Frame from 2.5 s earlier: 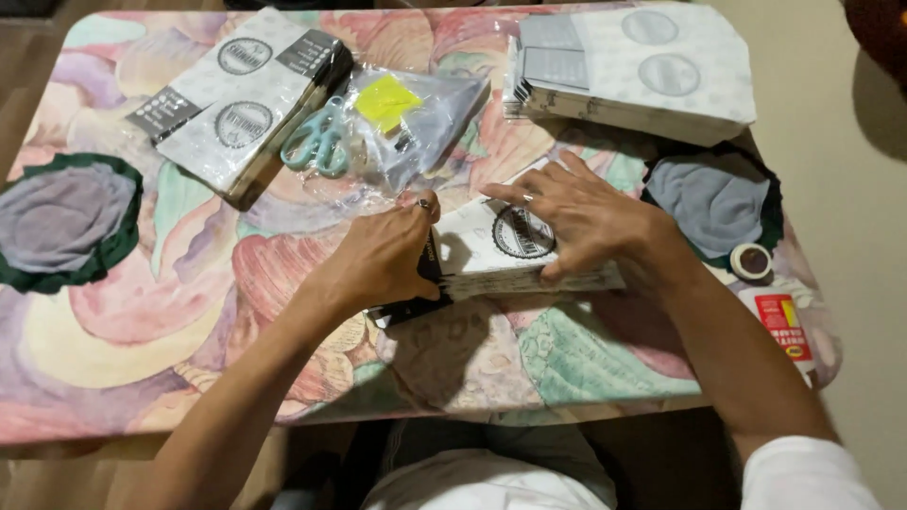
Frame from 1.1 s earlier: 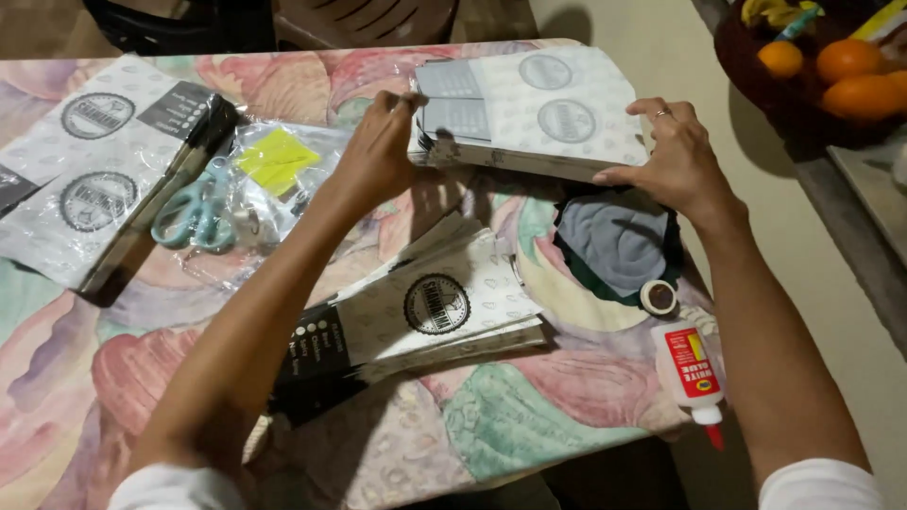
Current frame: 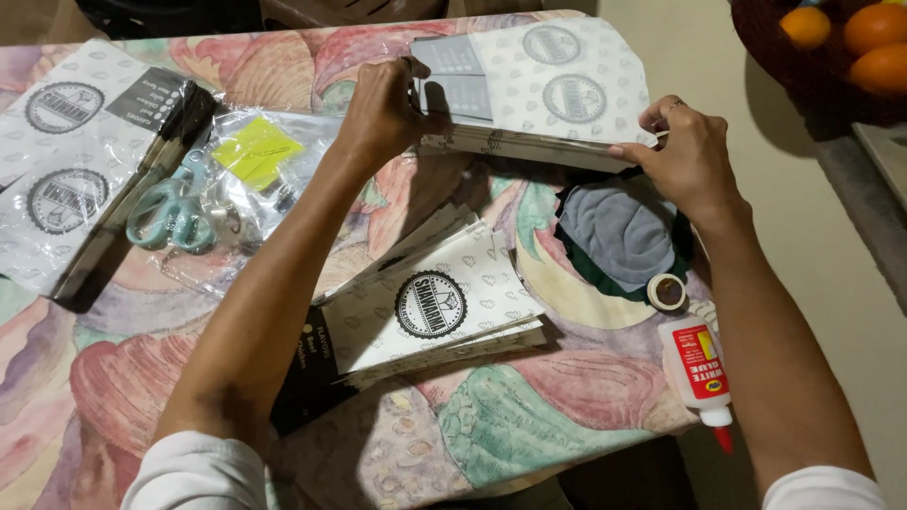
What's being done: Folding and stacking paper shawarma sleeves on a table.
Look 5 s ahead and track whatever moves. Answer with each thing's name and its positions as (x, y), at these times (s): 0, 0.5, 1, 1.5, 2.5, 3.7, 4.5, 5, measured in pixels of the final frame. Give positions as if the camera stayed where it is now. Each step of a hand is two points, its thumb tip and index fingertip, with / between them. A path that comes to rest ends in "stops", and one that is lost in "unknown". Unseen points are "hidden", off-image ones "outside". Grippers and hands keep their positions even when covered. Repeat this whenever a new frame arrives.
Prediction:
left hand: (448, 130)/(420, 76) (459, 122)/(441, 115) (457, 125)/(439, 116) (464, 120)/(453, 101) (492, 125)/(480, 123) (491, 114)/(466, 117) (475, 92)/(467, 113) (469, 97)/(468, 108)
right hand: (610, 153)/(646, 130) (611, 149)/(645, 134) (618, 152)/(645, 136) (622, 150)/(645, 138) (638, 118)/(652, 116) (588, 126)/(598, 115) (552, 94)/(561, 98) (549, 108)/(558, 100)

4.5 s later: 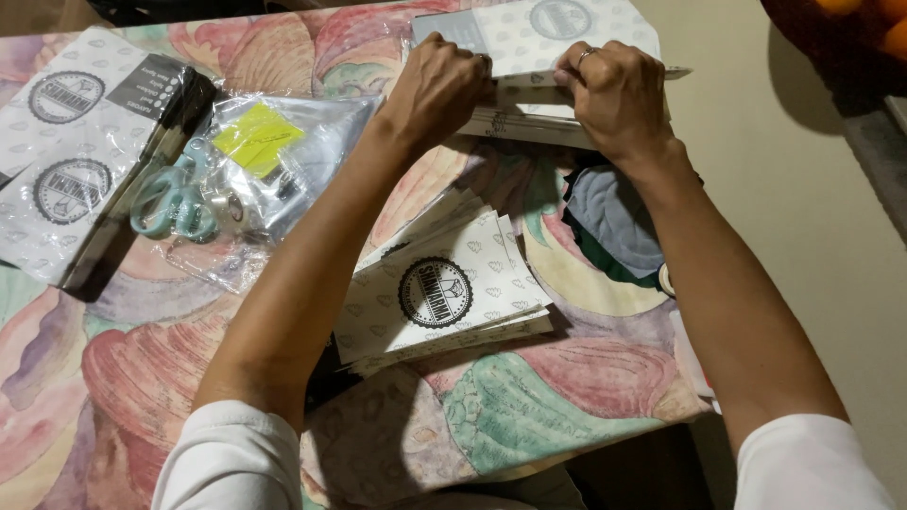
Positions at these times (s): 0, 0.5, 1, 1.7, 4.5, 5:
stack of folded shawarma sleeves: (408, 306) (408, 306) (408, 306) (408, 306) (412, 294) (386, 311)
printed paper shawarma sleeve sheet: (536, 54) (535, 55) (547, 28) (561, 201) hidden (634, 352)
left hand: (477, 71)/(469, 94) (471, 76)/(470, 87) (453, 13)/(477, 8) (412, 235)/(344, 151) (365, 378)/(335, 286) (339, 384)/(321, 353)
right hand: (557, 70)/(567, 74) (555, 85)/(564, 77) outside/(691, 0) (663, 201)/(691, 173) unknown

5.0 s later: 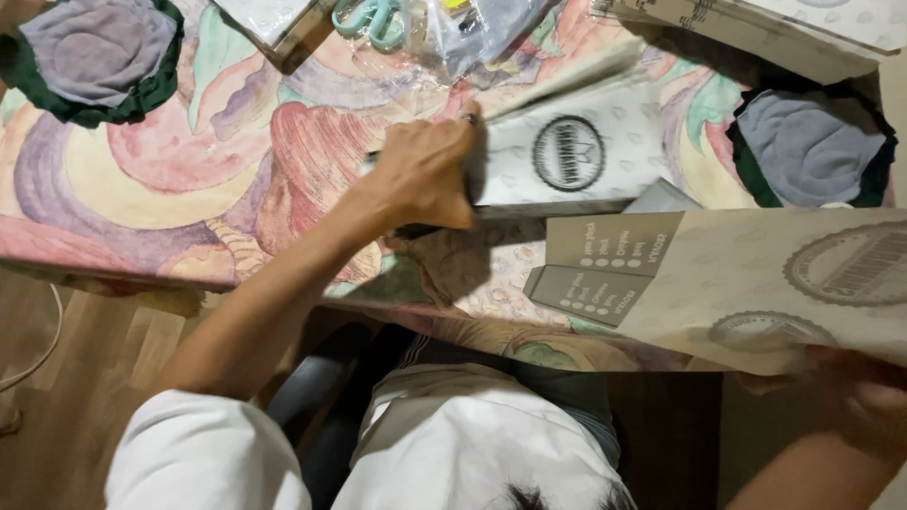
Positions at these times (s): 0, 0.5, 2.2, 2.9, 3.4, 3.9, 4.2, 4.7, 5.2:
stack of folded shawarma sleeves: (527, 160) (318, 158) (303, 163) stops
printed paper shawarma sleeve sheet: (744, 290) (686, 230) hidden (676, 172) (626, 194) (622, 210) (582, 227) stops
left hand: (467, 209)/(463, 173) (322, 254)/(236, 225) (569, 249)/(567, 149) (489, 198)/(475, 175) (511, 228)/(496, 203) (497, 233)/(491, 208) (497, 265)/(469, 238) (533, 291)/(520, 303) (532, 303)/(534, 300)
right hand: (733, 372)/(844, 341) outside/(894, 247) unknown

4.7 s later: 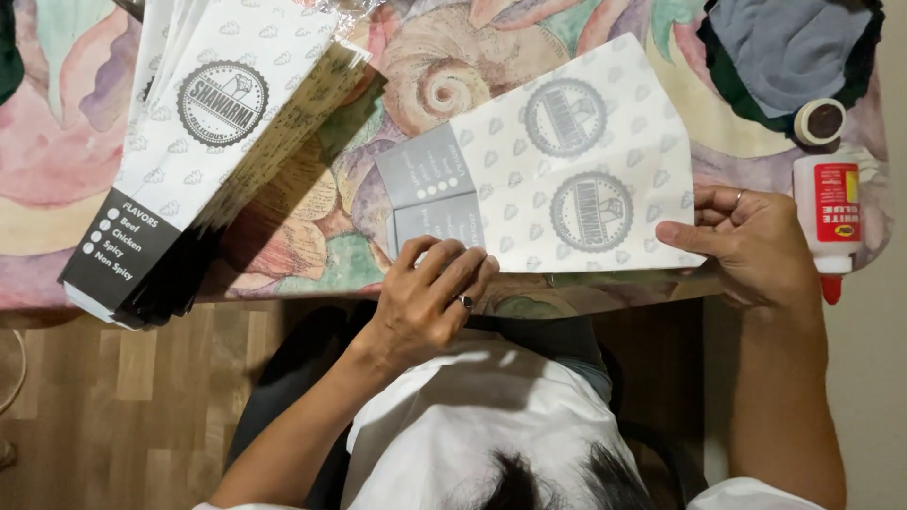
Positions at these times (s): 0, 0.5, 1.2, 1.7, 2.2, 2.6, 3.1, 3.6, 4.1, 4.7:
left hand: (493, 258)/(480, 276) (494, 272)/(497, 267) (423, 265)/(429, 263) (428, 265)/(426, 266) (425, 253)/(415, 264) (423, 252)/(410, 268) (472, 268)/(470, 260) (456, 285)/(522, 257) (467, 291)/(555, 256) (461, 280)/(571, 257)
right hand: (662, 233)/(673, 190) (525, 264)/(523, 259) (531, 264)/(518, 265) (519, 260)/(521, 264) (517, 250)/(517, 250) (519, 251)/(516, 249) (524, 251)/(528, 250) (574, 261)/(582, 253) (579, 257)/(611, 255) (615, 253)/(637, 251)

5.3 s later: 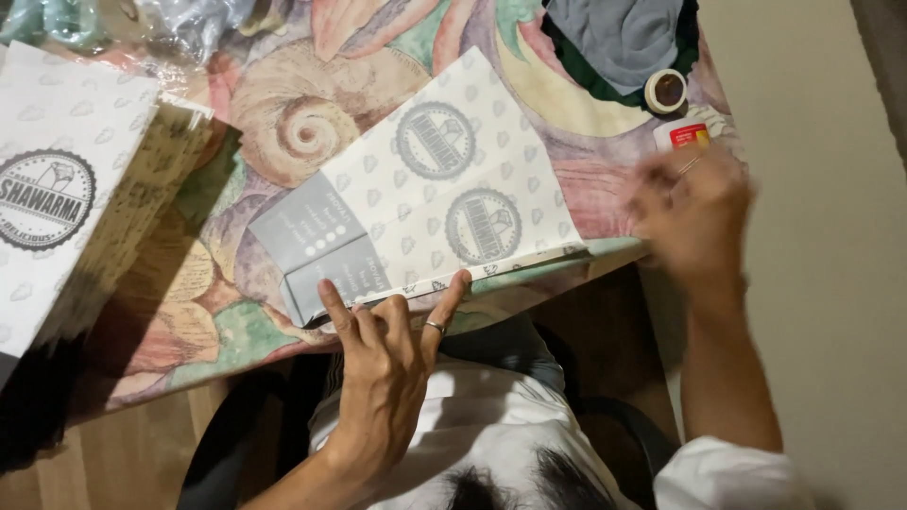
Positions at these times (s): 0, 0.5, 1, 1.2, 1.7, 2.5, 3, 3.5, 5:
printed paper shawarma sleeve sheet: (425, 201) (412, 211) (412, 207) (418, 206) (411, 204) (414, 205) (423, 205) (423, 205) (452, 240)
small round jar with white rim: (666, 92) (500, 264) (483, 287) (560, 261) (460, 283) hidden hidden hidden (204, 310)
left hand: (368, 324)/(469, 274) (374, 334)/(465, 280) (383, 328)/(462, 280) (378, 325)/(460, 282) (362, 328)/(364, 315) (414, 316)/(403, 304) (280, 329)/(255, 314) (244, 314)/(224, 301) (408, 308)/(402, 318)
right hand: (635, 184)/(640, 165) (511, 262)/(512, 234) (501, 304)/(495, 282) (550, 281)/(548, 263) (461, 308)/(455, 285) (440, 310)/(439, 286) (446, 307)/(443, 290) (450, 310)/(445, 290) (465, 310)/(459, 296)

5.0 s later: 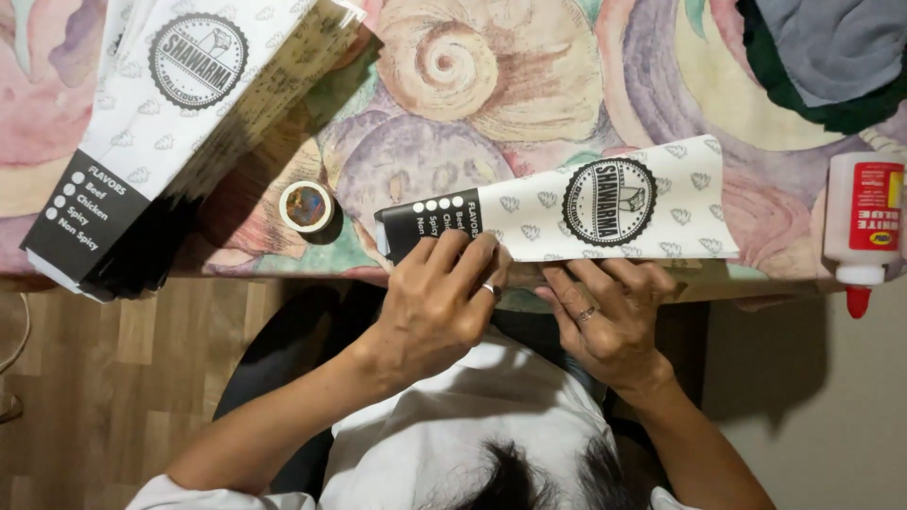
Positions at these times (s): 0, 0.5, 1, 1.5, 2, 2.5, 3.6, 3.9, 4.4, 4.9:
printed paper shawarma sleeve sheet: (564, 210) (558, 212) (551, 213) (550, 215) (550, 216) (551, 215) (546, 222) (548, 224) (552, 220) (562, 206)
left hand: (502, 263)/(491, 272) (497, 249)/(489, 269) (478, 254)/(475, 266) (469, 259)/(474, 260) (473, 258)/(469, 261) (466, 271)/(453, 288) (477, 266)/(482, 249) (474, 279)/(478, 253) (492, 289)/(521, 264) (501, 295)/(533, 277)
right hand: (548, 287)/(547, 271) (605, 278)/(580, 259) (601, 269)/(582, 260) (592, 268)/(591, 258) (601, 263)/(606, 258) (625, 278)/(608, 261) (633, 274)/(634, 267) (633, 281)/(628, 267) (621, 287)/(630, 274) (299, 233)/(289, 226)

